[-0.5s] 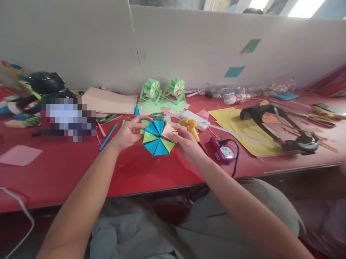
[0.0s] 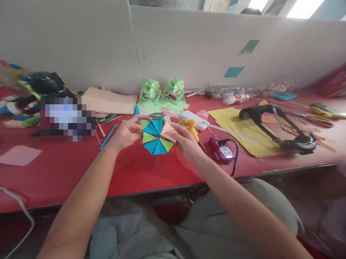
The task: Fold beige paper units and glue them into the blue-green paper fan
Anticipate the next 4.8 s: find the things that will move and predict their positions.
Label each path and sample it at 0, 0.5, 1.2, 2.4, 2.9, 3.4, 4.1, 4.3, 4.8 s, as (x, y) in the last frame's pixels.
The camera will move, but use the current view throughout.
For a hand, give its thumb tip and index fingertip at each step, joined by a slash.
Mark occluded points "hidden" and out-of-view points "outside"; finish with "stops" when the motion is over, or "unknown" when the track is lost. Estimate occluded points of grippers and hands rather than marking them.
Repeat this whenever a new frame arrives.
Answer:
left hand: (150, 134)/(146, 137) (148, 132)/(147, 131) (146, 134)/(147, 123) (152, 134)/(148, 122) (144, 138)/(148, 123) (144, 130)/(142, 132) (145, 130)/(143, 130) (128, 124)/(128, 125) (123, 131)/(119, 134)
right hand: (169, 131)/(167, 126) (171, 139)/(165, 135) (169, 136)/(167, 138) (169, 138)/(176, 141) (169, 139)/(166, 136) (166, 134)/(168, 131) (167, 134)/(169, 132) (167, 134)/(170, 133) (171, 135)/(171, 130)

